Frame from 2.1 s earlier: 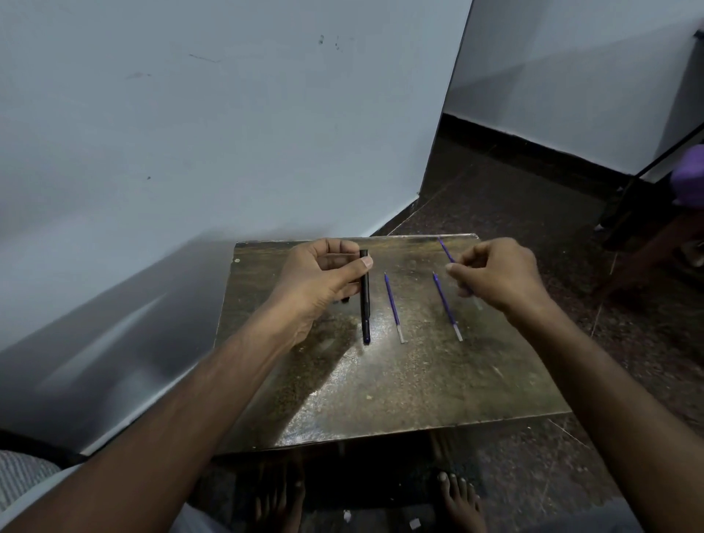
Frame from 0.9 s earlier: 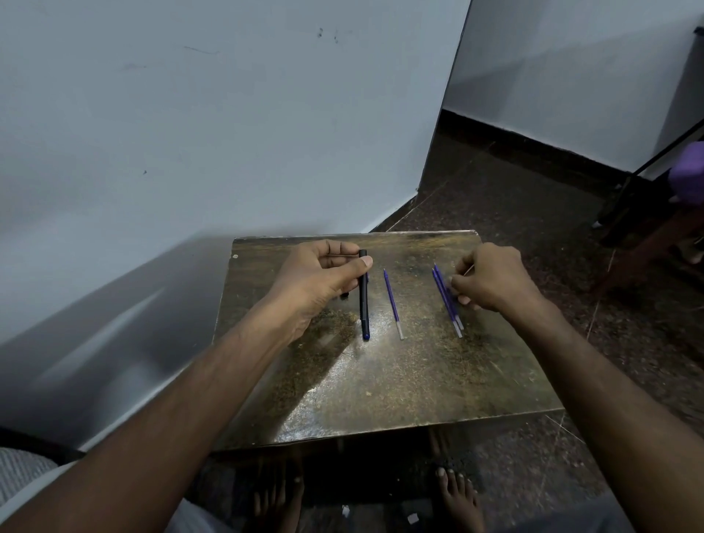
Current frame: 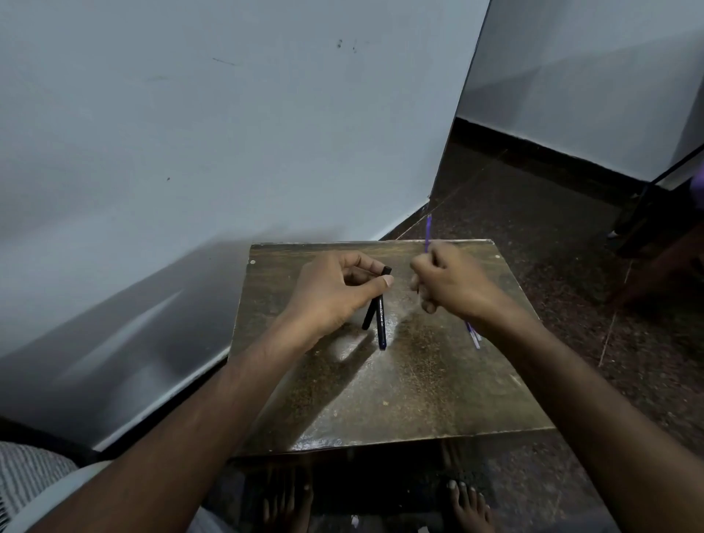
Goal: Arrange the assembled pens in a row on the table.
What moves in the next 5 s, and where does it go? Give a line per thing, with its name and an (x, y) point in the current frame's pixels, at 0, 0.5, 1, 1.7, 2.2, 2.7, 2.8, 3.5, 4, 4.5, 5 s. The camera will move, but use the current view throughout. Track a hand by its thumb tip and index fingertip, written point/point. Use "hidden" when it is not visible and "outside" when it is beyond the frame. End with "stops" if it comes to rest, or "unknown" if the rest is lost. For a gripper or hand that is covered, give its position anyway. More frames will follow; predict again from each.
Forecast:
black pen barrel: (375, 300) (380, 307) (361, 290) (334, 274) (334, 273) (336, 276) (340, 282) (350, 297) (364, 283) (366, 282) (361, 296)
blue ink refill: (427, 248) (430, 233) (381, 239) (347, 229) (346, 226) (350, 230) (361, 239) (387, 253) hidden hidden hidden
blue-tipped pen grip section: hidden hidden hidden (349, 286) (349, 286) (364, 248) (382, 234) (409, 231) (395, 255) (397, 253) (388, 251)
left hand: (392, 279)/(386, 274) (401, 290)/(394, 284) (377, 267)/(373, 263) (346, 251)/(341, 251) (346, 250)/(340, 250) (349, 252)/(342, 252) (359, 260)/(352, 257) (375, 275)/(373, 271) (376, 281)/(378, 273) (378, 276)/(381, 269) (376, 272)/(378, 268)
right hand: (415, 265)/(420, 278) (424, 235)/(426, 243) (384, 257)/(386, 266) (342, 304)/(336, 269) (344, 300)/(340, 257) (350, 266)/(358, 232) (370, 246)/(382, 225) (413, 238)/(413, 220) (392, 265)/(391, 230) (381, 254)/(388, 243) (391, 232)/(384, 245)

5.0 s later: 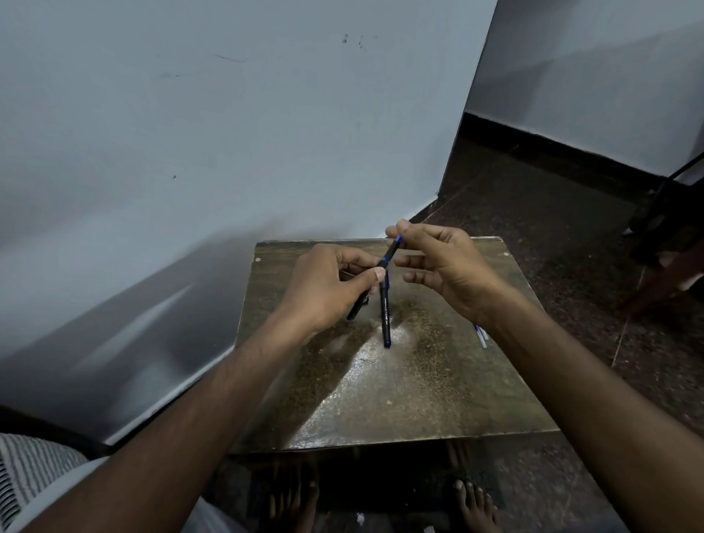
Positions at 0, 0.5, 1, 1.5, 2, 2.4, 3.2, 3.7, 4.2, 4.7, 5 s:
black pen barrel: (365, 293) (369, 295) (373, 298) (372, 295) (364, 293) (337, 295) (365, 306) (364, 302) (366, 300) (412, 308) (399, 310)
blue-tipped pen grip section: (393, 248) (393, 253) (394, 253) (385, 248) (368, 250) (343, 253) (381, 264) hidden hidden hidden hidden
dark blue pen cap: (359, 290) (359, 290) (359, 290) (359, 290) (359, 290) (359, 290) (386, 230) (377, 253) (379, 253) (408, 270) (393, 278)
left hand: (381, 270)/(383, 265) (385, 274)/(386, 268) (386, 274)/(388, 269) (379, 273)/(387, 272) (372, 270)/(375, 273) (345, 274)/(345, 283) (377, 283)/(382, 288) (376, 280)/(377, 295) (381, 281)/(378, 294) (397, 295)/(373, 310) (384, 301)/(368, 311)
right hand: (396, 229)/(389, 242) (387, 240)/(392, 254) (395, 230)/(391, 250) (392, 236)/(379, 237) (367, 232)/(367, 240) (360, 249)/(363, 257) (395, 226)/(400, 222) (378, 251)/(383, 240) (374, 260)/(375, 261) (402, 278)/(405, 280) (394, 283)/(404, 290)

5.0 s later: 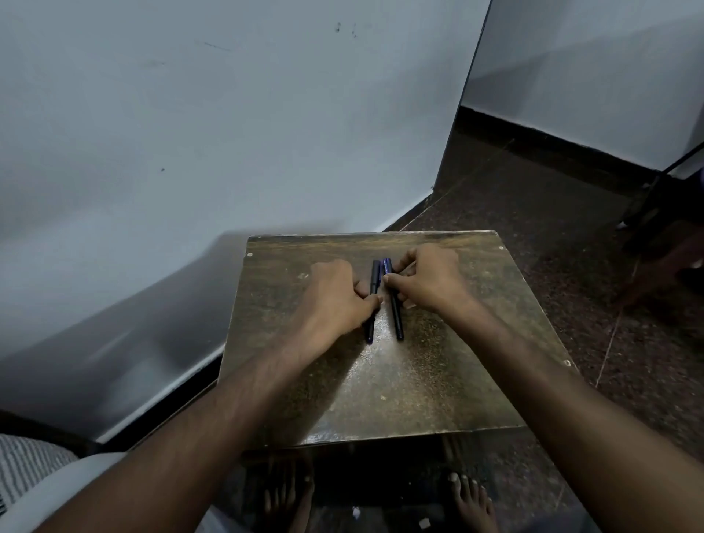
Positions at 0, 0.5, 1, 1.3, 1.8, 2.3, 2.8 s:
black pen barrel: (394, 304) (375, 305) stops
blue ink refill: (458, 298) (458, 298) (458, 298) (475, 307) (480, 310) (454, 306) (412, 302)
blue ink refill: (454, 300) (454, 300) (454, 300) (474, 311) (478, 313) (450, 307) (409, 303)
dark blue pen cap: (387, 273) (366, 273) stops
left hand: (378, 296)/(362, 305) (364, 294)/(360, 291) (375, 291)/(361, 291) (380, 291)/(361, 290) (381, 291)/(363, 286) (382, 292)/(365, 289) (382, 289)/(366, 283)
right hand: (388, 277)/(399, 284) (372, 276)/(374, 274) (442, 269)/(447, 275) (460, 293)/(474, 297) (458, 291)/(476, 298) (432, 289)/(448, 295) (395, 286)/(409, 295)

